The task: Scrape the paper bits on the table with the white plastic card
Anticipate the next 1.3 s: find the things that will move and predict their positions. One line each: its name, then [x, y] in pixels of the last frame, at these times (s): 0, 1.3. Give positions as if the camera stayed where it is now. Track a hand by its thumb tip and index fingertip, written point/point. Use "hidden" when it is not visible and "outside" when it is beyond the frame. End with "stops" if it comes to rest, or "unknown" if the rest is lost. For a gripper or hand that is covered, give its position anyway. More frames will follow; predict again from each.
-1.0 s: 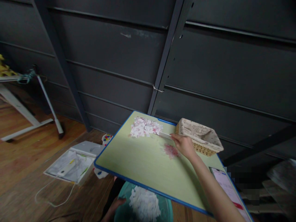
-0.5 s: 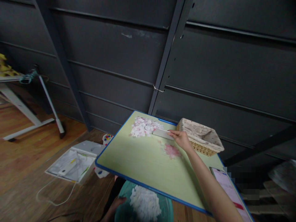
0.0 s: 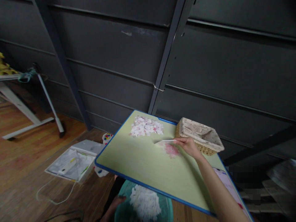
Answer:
white plastic card: [166, 142] [170, 149]
left hand: [133, 198]/[139, 199] [107, 188]/[103, 188]
right hand: [174, 141]/[171, 141] [178, 146]/[176, 145]

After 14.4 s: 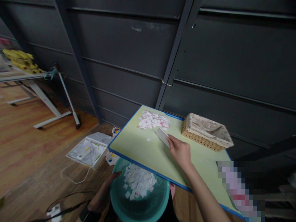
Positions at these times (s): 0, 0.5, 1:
white plastic card: [163, 137] [158, 142] [163, 139]

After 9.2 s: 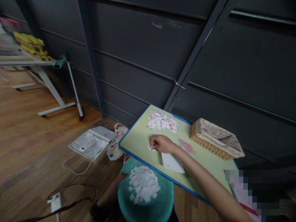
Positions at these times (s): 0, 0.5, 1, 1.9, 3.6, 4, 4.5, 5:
white plastic card: [172, 163] [170, 155] [175, 158] [176, 162] [157, 133] [148, 154] [155, 153] [160, 159]
teal plastic basin: [146, 191] [146, 191] [146, 192] [148, 194] [143, 191] [144, 192] [148, 196] [149, 203]
small clump of white paper scraps: [151, 147] [157, 135] [158, 137] [157, 142] hidden hidden hidden hidden
right hand: [153, 148]/[153, 147] [157, 135]/[158, 137] [159, 138]/[158, 139] [159, 145]/[160, 147] [164, 131]/[163, 135] [150, 154]/[159, 159] [157, 148]/[166, 154] [169, 165]/[164, 159]

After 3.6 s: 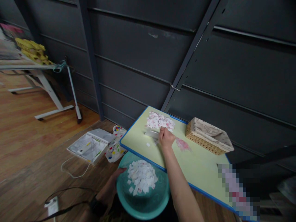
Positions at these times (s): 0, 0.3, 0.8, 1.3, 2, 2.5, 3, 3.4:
white plastic card: [155, 131] [148, 150] [153, 148] [159, 154] [177, 126] [181, 126] [176, 128] [175, 127]
teal plastic basin: [143, 185] [144, 186] [148, 189] [149, 196] [151, 191] [152, 195] [154, 197] [153, 197]
left hand: [127, 170]/[131, 167] [127, 169]/[131, 167] [129, 172]/[133, 173] [131, 180]/[133, 175] [134, 184]/[136, 182] [136, 183]/[139, 180] stops
right hand: [162, 129]/[160, 133] [149, 150]/[158, 155] [156, 143]/[164, 149] [167, 160]/[162, 155] [181, 126]/[182, 121] [186, 124]/[187, 121] [180, 124]/[181, 121] [181, 125]/[182, 121]

